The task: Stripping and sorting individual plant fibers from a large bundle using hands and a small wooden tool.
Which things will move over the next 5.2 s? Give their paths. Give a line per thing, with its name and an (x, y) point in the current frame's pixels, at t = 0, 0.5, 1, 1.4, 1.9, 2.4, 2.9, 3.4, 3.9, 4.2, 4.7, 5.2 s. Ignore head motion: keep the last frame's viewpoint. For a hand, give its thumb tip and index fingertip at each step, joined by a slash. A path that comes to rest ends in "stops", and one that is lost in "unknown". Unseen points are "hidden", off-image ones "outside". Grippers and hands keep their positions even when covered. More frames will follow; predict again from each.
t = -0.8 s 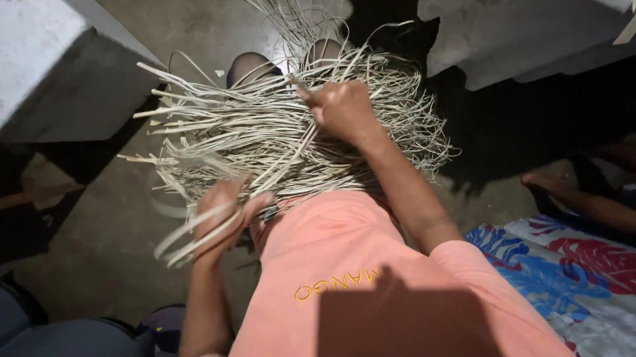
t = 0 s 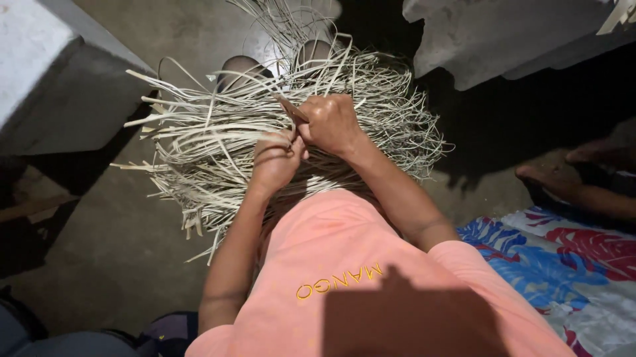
small wooden stripping tool: (292, 109) (311, 74) (304, 76) (290, 110) (306, 72) (297, 80) (284, 109) (312, 62) (288, 105) (292, 107) (356, 32) (305, 125)
small bunch of long pale fiber strips: (292, 136) (288, 185) (199, 222) (282, 137) (291, 154) (236, 203) (284, 138) (262, 196) (284, 160) (286, 145) (183, 211) (50, 197)
left hand: (304, 142)/(297, 154) (288, 187)/(285, 194) (208, 221)/(201, 214) (304, 143)/(286, 147) (291, 158)/(292, 158) (240, 203)/(225, 205) (296, 143)/(290, 154) (268, 200)/(263, 205) (289, 171)/(273, 149) (293, 150)/(289, 160) (193, 237)/(196, 223) (88, 206)/(96, 188)
right hand: (300, 117)/(311, 123) (302, 74)/(322, 99) (300, 78)/(320, 99) (298, 119)/(306, 120) (295, 71)/(318, 98) (290, 78)/(312, 98) (287, 119)/(297, 123) (297, 67)/(323, 93) (282, 100)/(303, 118) (283, 103)/(297, 121) (338, 44)/(345, 71) (305, 118)/(277, 113)

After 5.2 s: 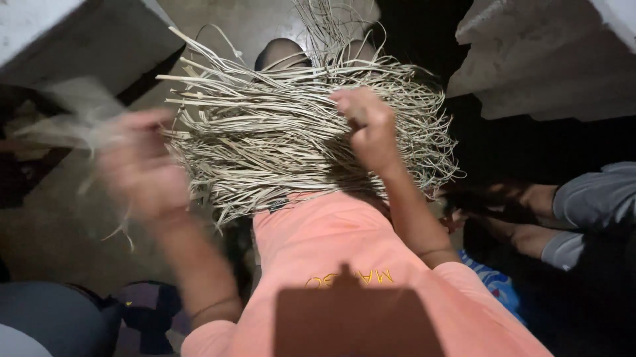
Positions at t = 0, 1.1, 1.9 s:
small wooden stripping tool: (355, 118) (421, 102) (334, 123)
small bunch of long pale fiber strips: hidden (76, 107) (297, 83)
left hand: (124, 143)/(138, 127) outside (311, 99)/(324, 103)
right hand: (355, 111)/(331, 98) (425, 117)/(414, 98) (344, 131)/(324, 122)

